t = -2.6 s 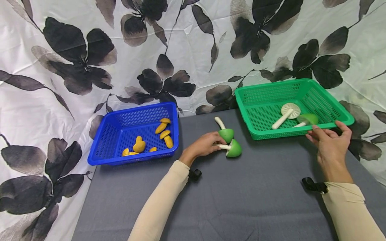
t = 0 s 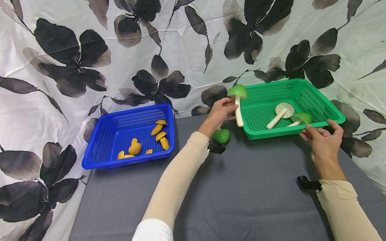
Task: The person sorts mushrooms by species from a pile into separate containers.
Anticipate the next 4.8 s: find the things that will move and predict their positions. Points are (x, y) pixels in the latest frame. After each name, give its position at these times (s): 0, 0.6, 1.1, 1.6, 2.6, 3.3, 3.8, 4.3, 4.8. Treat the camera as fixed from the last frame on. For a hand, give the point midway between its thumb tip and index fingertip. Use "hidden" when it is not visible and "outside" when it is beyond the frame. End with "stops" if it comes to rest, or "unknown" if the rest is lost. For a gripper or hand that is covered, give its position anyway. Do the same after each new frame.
green-capped mushroom with white stem: (238, 100) (250, 105) (264, 107) stops
green-capped mushroom with white stem: (221, 135) (221, 135) (221, 135) (221, 135) (219, 136) (218, 136) (216, 137) (215, 131) (217, 121)
left hand: (243, 102) (248, 101) (232, 105) (224, 116) (222, 131) (221, 137) (219, 138) (221, 131) (222, 121)

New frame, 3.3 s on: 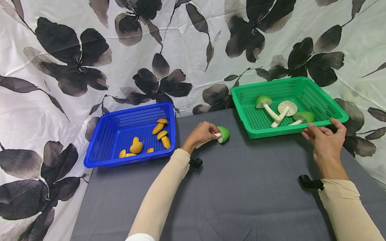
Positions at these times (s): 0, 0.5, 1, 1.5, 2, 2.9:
green-capped mushroom with white stem: (220, 135) (217, 136) (217, 130) (218, 120) (225, 111) (241, 100)
left hand: (223, 136) (220, 137) (222, 130) (223, 120) (230, 110) (244, 98)

